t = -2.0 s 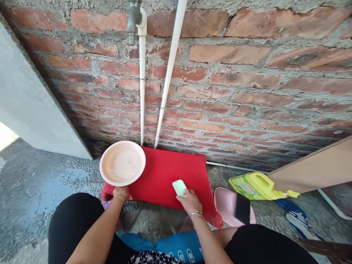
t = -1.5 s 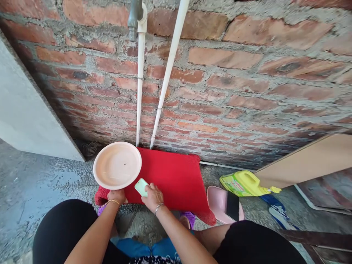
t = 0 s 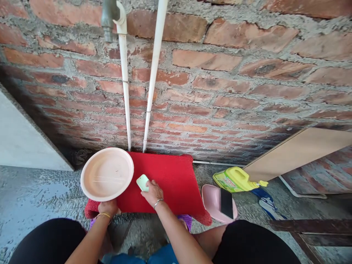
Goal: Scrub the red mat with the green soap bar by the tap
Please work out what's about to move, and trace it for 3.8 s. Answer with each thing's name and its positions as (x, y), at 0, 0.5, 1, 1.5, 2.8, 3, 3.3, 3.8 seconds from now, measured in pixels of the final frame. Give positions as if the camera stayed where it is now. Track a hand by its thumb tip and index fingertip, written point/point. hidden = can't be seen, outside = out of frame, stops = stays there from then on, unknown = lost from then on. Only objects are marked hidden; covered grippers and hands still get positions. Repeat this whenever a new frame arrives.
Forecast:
green soap bar: (144, 183) (176, 180) (159, 179) (143, 178) (136, 187) (145, 183) (142, 183) (144, 178)
right hand: (143, 192)/(146, 186) (173, 186)/(177, 185) (157, 188)/(160, 183) (142, 187)/(145, 182) (138, 196)/(140, 191) (144, 191)/(147, 187) (141, 193)/(144, 188) (144, 187)/(146, 182)

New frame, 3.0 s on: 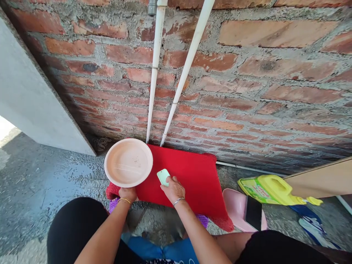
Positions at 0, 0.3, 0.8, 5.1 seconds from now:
green soap bar: (164, 177) (160, 177) (163, 173) (169, 163)
right hand: (162, 186)/(165, 182) (159, 187)/(162, 182) (162, 182)/(165, 177) (174, 172)/(171, 164)

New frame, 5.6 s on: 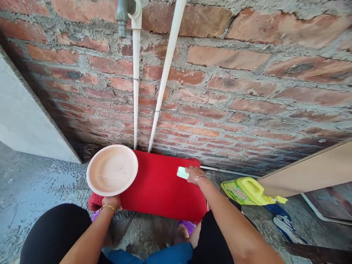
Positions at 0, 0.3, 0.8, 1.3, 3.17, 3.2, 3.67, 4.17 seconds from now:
green soap bar: (183, 173) (213, 183) (209, 189) hidden (200, 170) (196, 168) (153, 165) (197, 173)
right hand: (190, 181)/(185, 174) (222, 194)/(215, 186) (217, 202)/(211, 190) unknown

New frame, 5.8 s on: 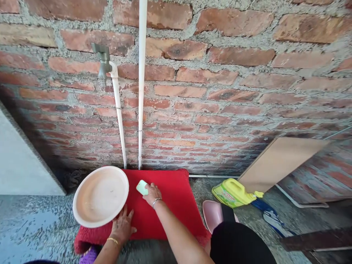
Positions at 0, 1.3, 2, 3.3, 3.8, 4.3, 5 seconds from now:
green soap bar: (143, 188) (175, 197) (183, 203) (157, 204) (159, 207) stops
left hand: (131, 229)/(132, 210) (130, 260)/(127, 217) (129, 254)/(127, 217) (125, 242)/(126, 219) (126, 242)/(124, 218) (129, 240)/(126, 218) (128, 228)/(125, 221)
right hand: (144, 199)/(145, 187) (174, 203)/(177, 199) (178, 208)/(182, 206) (155, 215)/(159, 206) (181, 202)/(181, 196) (251, 247)/(246, 232) outside

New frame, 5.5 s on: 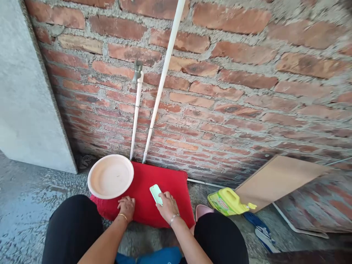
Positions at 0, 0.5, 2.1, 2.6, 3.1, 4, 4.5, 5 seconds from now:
green soap bar: (157, 194) (154, 193) (172, 213) (166, 212) (168, 208) (171, 202) (145, 201) (170, 196)
left hand: (137, 215)/(131, 202) (127, 204)/(119, 203) (129, 211)/(122, 204) stops
right hand: (158, 204)/(158, 198) (154, 200)/(156, 195) (175, 223)/(175, 216) (170, 222)/(171, 215) unknown

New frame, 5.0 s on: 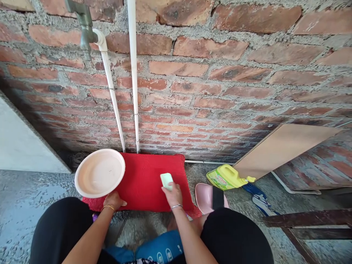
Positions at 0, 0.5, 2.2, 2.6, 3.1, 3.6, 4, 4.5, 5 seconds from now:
left hand: (124, 205)/(118, 198) (124, 204)/(118, 197) (180, 182)/(176, 186) (209, 195)/(207, 192) (219, 206)/(216, 200) (221, 207)/(217, 198) stops
right hand: (164, 187)/(168, 185) (170, 188)/(173, 186) (263, 217)/(261, 219) unknown

